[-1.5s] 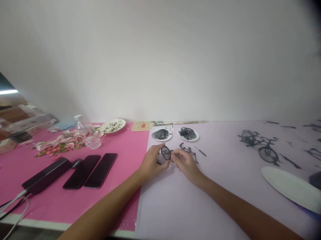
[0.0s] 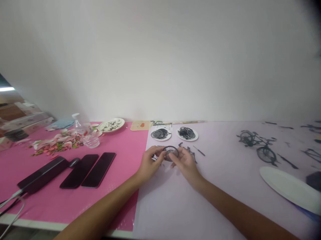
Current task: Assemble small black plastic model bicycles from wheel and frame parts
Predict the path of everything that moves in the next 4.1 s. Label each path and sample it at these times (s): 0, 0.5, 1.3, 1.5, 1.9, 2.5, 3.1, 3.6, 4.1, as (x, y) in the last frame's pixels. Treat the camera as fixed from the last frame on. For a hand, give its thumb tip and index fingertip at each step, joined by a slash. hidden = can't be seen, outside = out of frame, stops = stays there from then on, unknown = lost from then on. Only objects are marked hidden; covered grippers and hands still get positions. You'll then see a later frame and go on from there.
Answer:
left hand: (165, 152)/(167, 148) (164, 152)/(168, 151) (165, 153)/(168, 153) (165, 152)/(168, 153) (163, 153)/(169, 152) (165, 152)/(169, 152) (165, 153)/(168, 155) (168, 156)/(171, 156) (168, 157)/(170, 157)
right hand: (170, 154)/(174, 154) (168, 159)/(173, 160) (167, 159)/(171, 161) (167, 159)/(171, 161) (167, 159)/(170, 161) (167, 159)/(171, 162) (168, 157)/(170, 158) stops

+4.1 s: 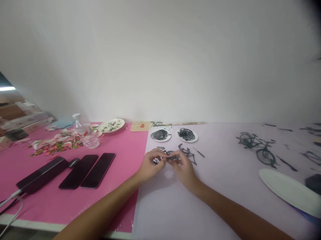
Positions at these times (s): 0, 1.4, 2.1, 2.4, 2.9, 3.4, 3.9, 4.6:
right hand: (169, 158)/(170, 157) (167, 160)/(169, 159) (166, 160)/(169, 159) (166, 160)/(169, 159) (166, 160)/(169, 160) (167, 160)/(168, 158) (170, 158)/(173, 150) (171, 160)/(172, 153)

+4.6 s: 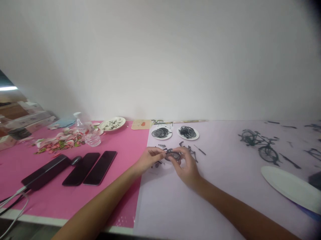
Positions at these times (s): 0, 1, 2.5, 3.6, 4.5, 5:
left hand: (166, 154)/(167, 155) (167, 155)/(167, 151) (166, 153)/(166, 150) (268, 236)/(271, 230) (290, 228)/(304, 224) (276, 220)/(291, 214)
right hand: (172, 158)/(173, 151) (174, 151)/(174, 158) (175, 155)/(171, 153) (162, 169)/(160, 184) (167, 197)/(160, 197) (167, 203)/(159, 202)

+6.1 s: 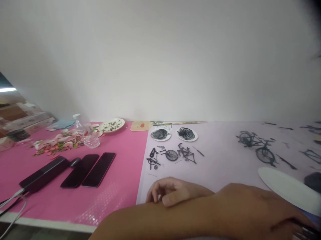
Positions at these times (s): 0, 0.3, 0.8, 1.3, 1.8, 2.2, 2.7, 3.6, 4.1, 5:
black spoked model wheel: (306, 231) (300, 230) (278, 211) (194, 150) (149, 145) (148, 147) (151, 149) (152, 150) stops
left hand: (302, 235)/(313, 229) (297, 232)/(310, 227) (264, 206)/(273, 199) (190, 148)/(189, 144) (148, 143)/(149, 142) (148, 144)/(147, 141) (150, 147)/(148, 143) stops
right hand: (165, 205)/(160, 201) (168, 205)/(171, 200) unknown

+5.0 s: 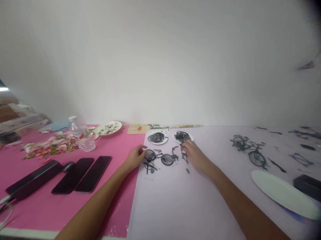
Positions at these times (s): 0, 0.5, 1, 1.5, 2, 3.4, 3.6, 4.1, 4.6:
black model bicycle frame: (182, 154) (181, 153) (179, 155) (177, 155) (177, 154) (175, 155) stops
left hand: (146, 150)/(147, 148) (147, 150)/(148, 149) (152, 163)/(153, 165) (151, 154)/(152, 157) (153, 150)/(154, 153) (164, 159)/(165, 158) (165, 161)/(166, 158) (167, 164)/(168, 154) (167, 164)/(168, 153)
right hand: (185, 147)/(182, 151) (182, 147)/(177, 149) (179, 149)/(176, 155) (176, 151)/(172, 153) (173, 153)/(171, 153) (171, 156)/(170, 158) stops

